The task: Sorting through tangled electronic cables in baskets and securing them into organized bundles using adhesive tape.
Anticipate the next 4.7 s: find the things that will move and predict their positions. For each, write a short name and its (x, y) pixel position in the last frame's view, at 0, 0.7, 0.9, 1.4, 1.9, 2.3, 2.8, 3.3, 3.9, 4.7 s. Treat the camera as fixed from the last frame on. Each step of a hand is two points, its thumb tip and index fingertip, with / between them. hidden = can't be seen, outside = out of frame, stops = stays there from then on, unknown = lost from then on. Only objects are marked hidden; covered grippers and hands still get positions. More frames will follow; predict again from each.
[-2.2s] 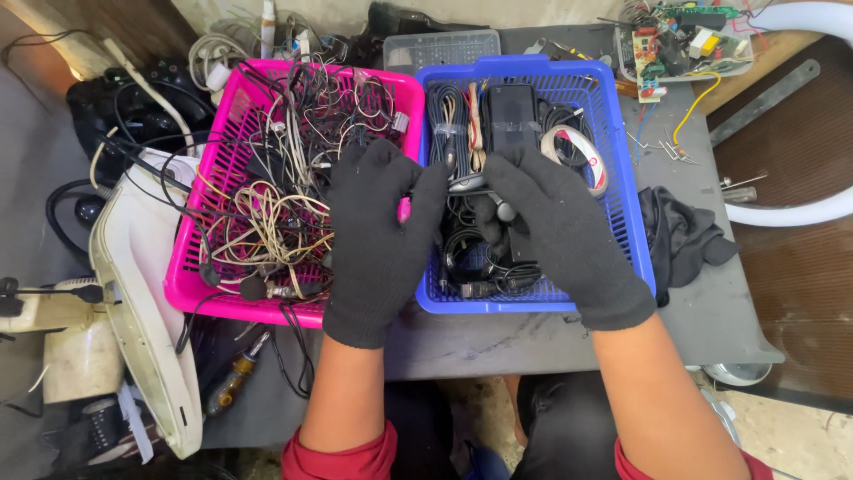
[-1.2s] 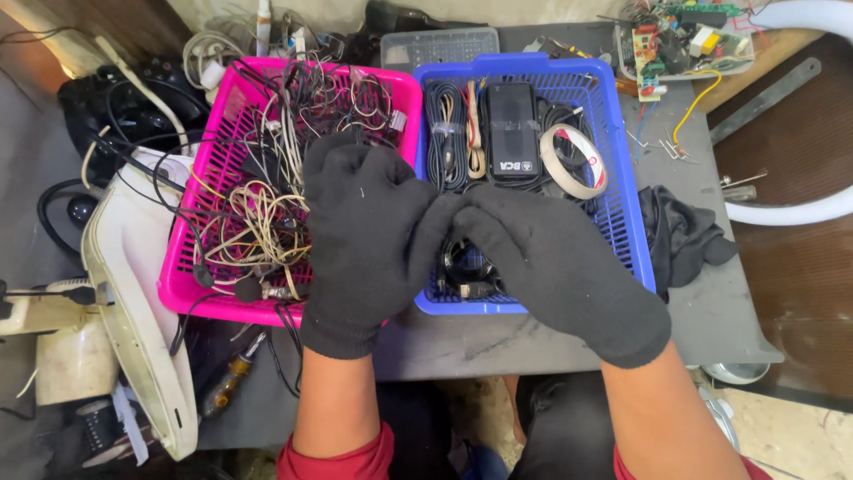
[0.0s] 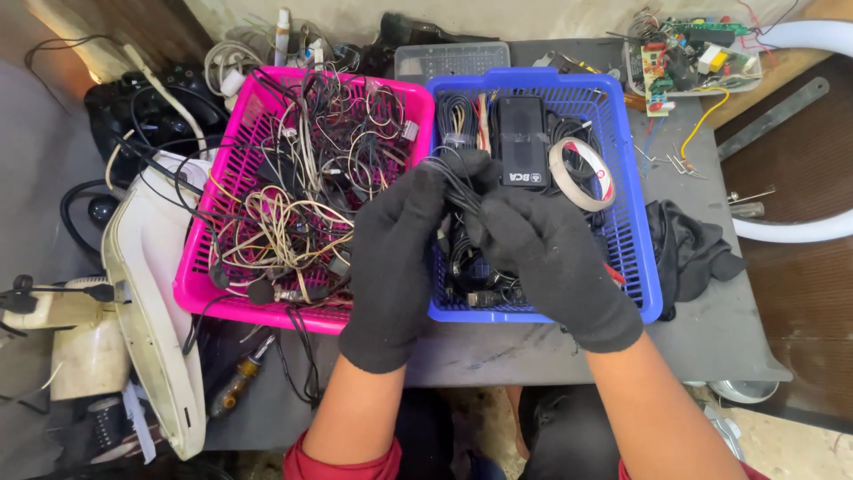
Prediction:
thin black cable bundle: (457, 188) (461, 220) (453, 223) (472, 197) (490, 198) (504, 200) (496, 198) (496, 202) (509, 218) (520, 212)
left hand: (432, 170)/(482, 162) (407, 162)/(450, 220) (404, 169)/(444, 215) (446, 179)/(440, 136) (506, 254)/(545, 188) (481, 215)/(496, 195) (487, 203)/(470, 213) (487, 203)/(471, 215) (479, 232)/(491, 210) (484, 234)/(516, 189)
right hand: (488, 206)/(484, 248) (495, 234)/(466, 227) (466, 227)/(482, 264) (496, 203)/(496, 246) (516, 233)/(535, 261) (516, 195)/(533, 237) (632, 151)/(616, 149) (565, 168)/(576, 138) (504, 228)/(474, 213) (537, 193)/(502, 186)

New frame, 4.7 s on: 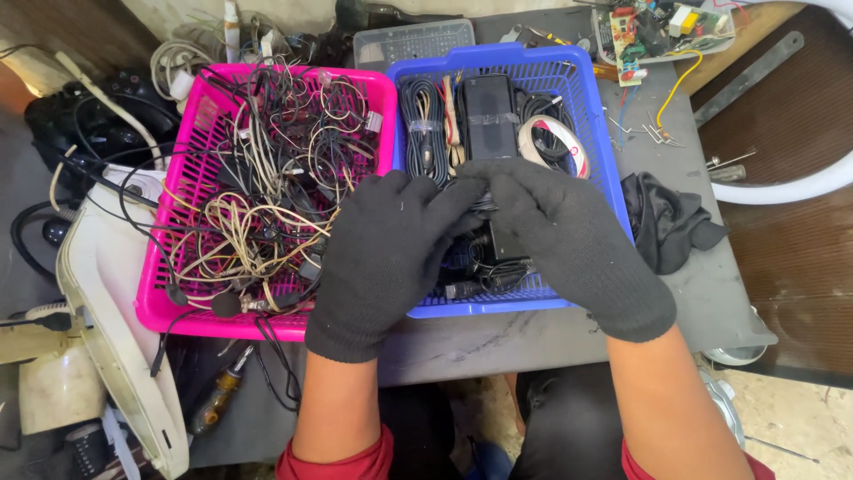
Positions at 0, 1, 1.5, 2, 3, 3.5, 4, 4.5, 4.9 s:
thin black cable bundle: (482, 203) (475, 201) (477, 205) (466, 198) (397, 136) (410, 140) (428, 148) (424, 149) (415, 159)
roll of clear adhesive tape: (553, 149) (553, 149) (553, 149) (552, 146) (470, 174) (444, 202) (462, 217) (459, 215) (448, 204)
left hand: (449, 227)/(477, 178) (441, 229)/(462, 198) (467, 210)/(448, 218) (452, 202)/(441, 211) (373, 165)/(394, 170) (388, 166)/(403, 218) (405, 169)/(404, 211) (405, 168)/(405, 220) (397, 171)/(411, 163)
right hand: (495, 182)/(462, 176) (492, 186)/(522, 223) (499, 176)/(478, 190) (551, 165)/(545, 152) (476, 215)/(471, 221) (475, 215)/(451, 227) (477, 198)/(468, 233) (483, 222)/(450, 204) (471, 218)/(458, 234)

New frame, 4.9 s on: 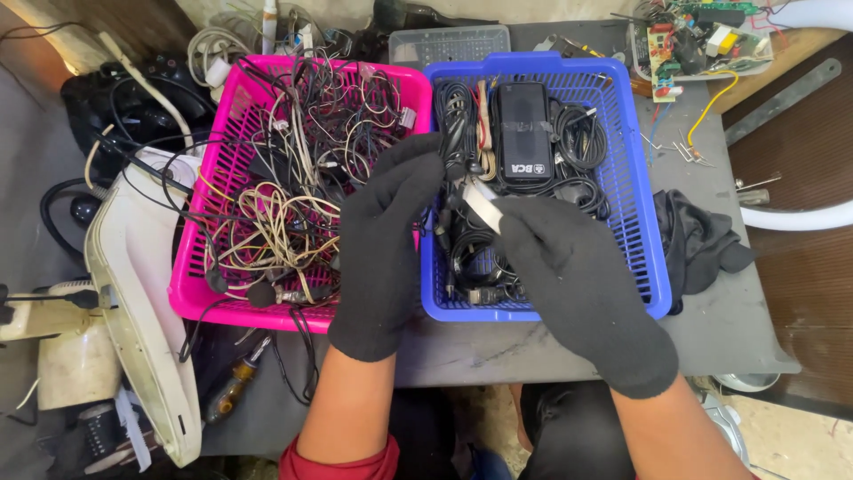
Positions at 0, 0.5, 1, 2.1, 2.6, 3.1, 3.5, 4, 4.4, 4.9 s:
thin black cable bundle: (454, 160) (466, 154) (506, 172) (546, 188) (519, 177) (511, 177) (516, 187) (505, 193) (502, 196) (499, 199)
roll of clear adhesive tape: (485, 207) (484, 221) (497, 216) (531, 224) (508, 213) (505, 209) (498, 223) (489, 240) (485, 247) (474, 244)
left hand: (436, 171)/(450, 164) (449, 167)/(425, 219) (483, 186)/(491, 209) (533, 223)/(542, 176) (497, 184)/(515, 174) (487, 185)/(504, 178) (495, 189)/(506, 222) (489, 186)/(511, 205) (483, 196)/(469, 239) (479, 193)/(489, 218)
right hand: (506, 223)/(489, 238) (511, 239)/(515, 281) (508, 220)/(511, 264) (545, 211)/(554, 258) (518, 216)/(517, 255) (508, 220)/(512, 263) (510, 214)/(540, 262) (503, 218)/(517, 163) (526, 213)/(472, 168) (503, 209)/(496, 179)

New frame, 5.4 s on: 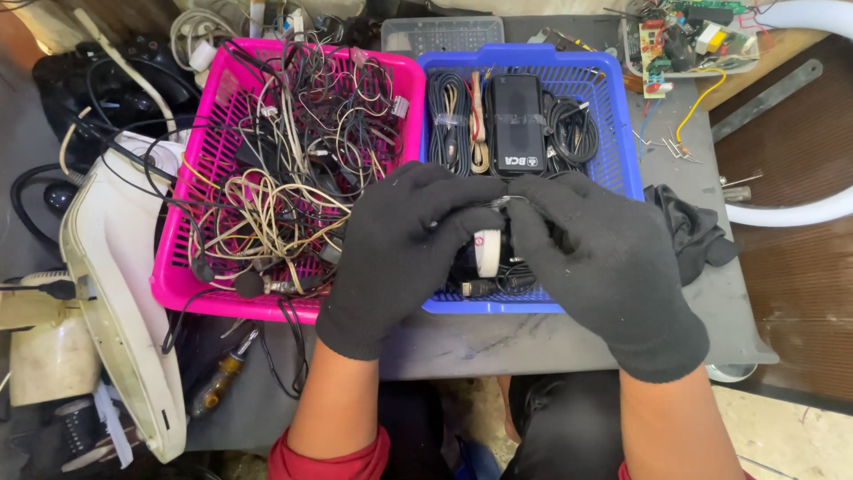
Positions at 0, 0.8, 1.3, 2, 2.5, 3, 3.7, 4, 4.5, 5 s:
thin black cable bundle: (503, 203) (504, 217) (495, 221) (503, 232) (514, 218) (516, 225) (519, 236) (514, 236) (513, 245) (506, 228)
roll of clear adhesive tape: (486, 251) (477, 248) (488, 251) (492, 254) (499, 244) (499, 266) (528, 296) (516, 291) (512, 290) (503, 260)
left hand: (492, 214)/(501, 186) (493, 232)/(500, 200) (480, 222)/(473, 207) (465, 230)/(466, 227) (498, 217)/(495, 203) (497, 234)/(540, 197) (514, 249)/(498, 237) (543, 252)/(494, 244) (537, 256)/(511, 239) (517, 237)/(496, 223)
right hand: (524, 203)/(508, 194) (519, 220)/(506, 213) (511, 220)/(532, 243) (513, 247)/(548, 257) (530, 229)/(545, 254) (534, 229)/(544, 255) (537, 239)/(550, 263) (538, 238)/(555, 261) (539, 233)/(571, 266) (528, 214)/(570, 258)

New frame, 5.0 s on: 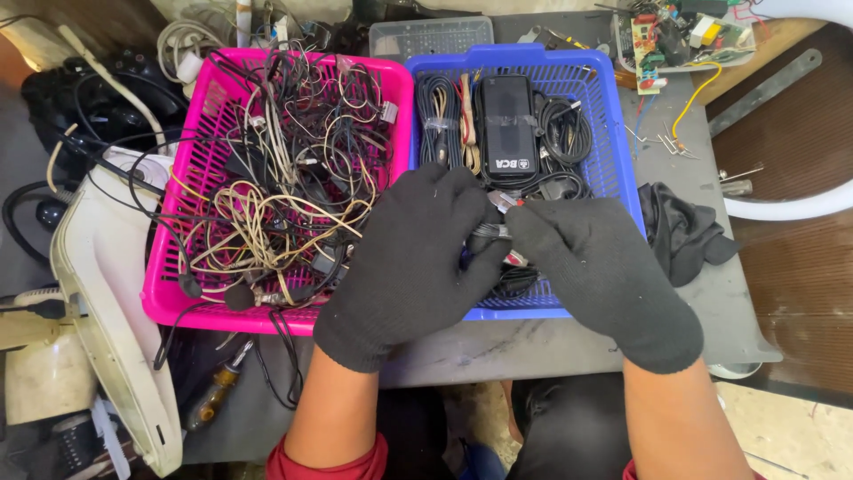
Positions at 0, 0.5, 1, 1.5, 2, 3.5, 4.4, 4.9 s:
thin black cable bundle: (493, 232) (492, 232) (486, 236) (490, 235) (487, 246) (477, 245) (484, 246) (487, 245)
roll of clear adhesive tape: (490, 265) (480, 236) (470, 208) (491, 200) (496, 168) (490, 161) (501, 195) (480, 267)
left hand: (503, 241)/(482, 228) (495, 248)/(467, 228) (494, 243)/(460, 233) (489, 245)/(471, 238) (474, 247)/(479, 225) (483, 251)/(463, 241) (499, 266)/(453, 272) (480, 219)/(434, 273)
right hand: (516, 216)/(560, 260) (510, 213)/(545, 272) (508, 212)/(541, 274) (515, 212)/(554, 265) (505, 224)/(549, 269) (493, 232)/(556, 276) (514, 238)/(514, 272) (498, 232)/(524, 287)

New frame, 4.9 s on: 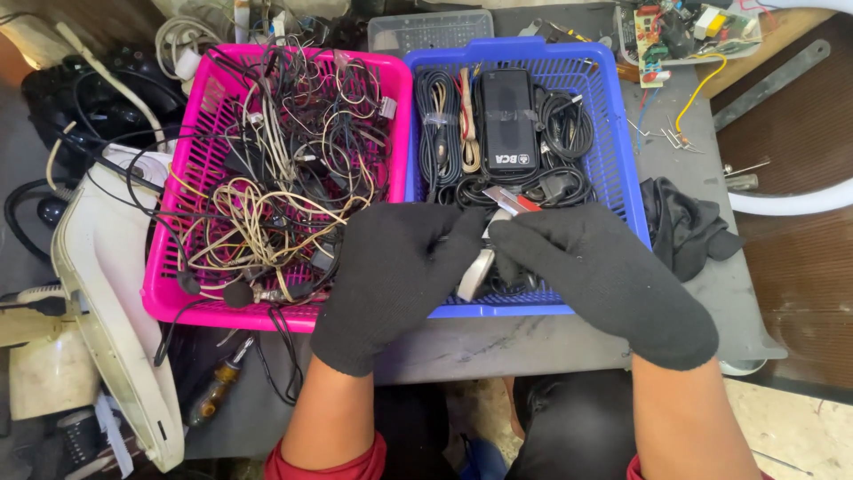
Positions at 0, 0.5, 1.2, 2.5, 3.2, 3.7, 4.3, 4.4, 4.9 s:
thin black cable bundle: (485, 241) (481, 232) (481, 216) (509, 185) (509, 208) (513, 206) (510, 180) (502, 174) (485, 160)
roll of clear adhesive tape: (478, 264) (469, 253) (464, 248) (478, 243) (473, 248) (488, 255) (483, 254) (480, 249) (467, 227)
left hand: (478, 215)/(432, 270) (464, 205)/(450, 283) (457, 192)/(414, 241) (468, 235)/(512, 183) (458, 244)/(493, 195) (499, 233)/(506, 198) (479, 188)/(485, 192) (469, 180)/(478, 201) (452, 167)/(466, 195)
right hand: (497, 229)/(523, 284) (498, 231)/(493, 226) (517, 211)/(490, 198) (521, 202)/(500, 198) (515, 224)/(514, 188) (530, 203)/(522, 205) (575, 160)/(527, 124) (568, 156)/(534, 132) (459, 248)/(469, 210)

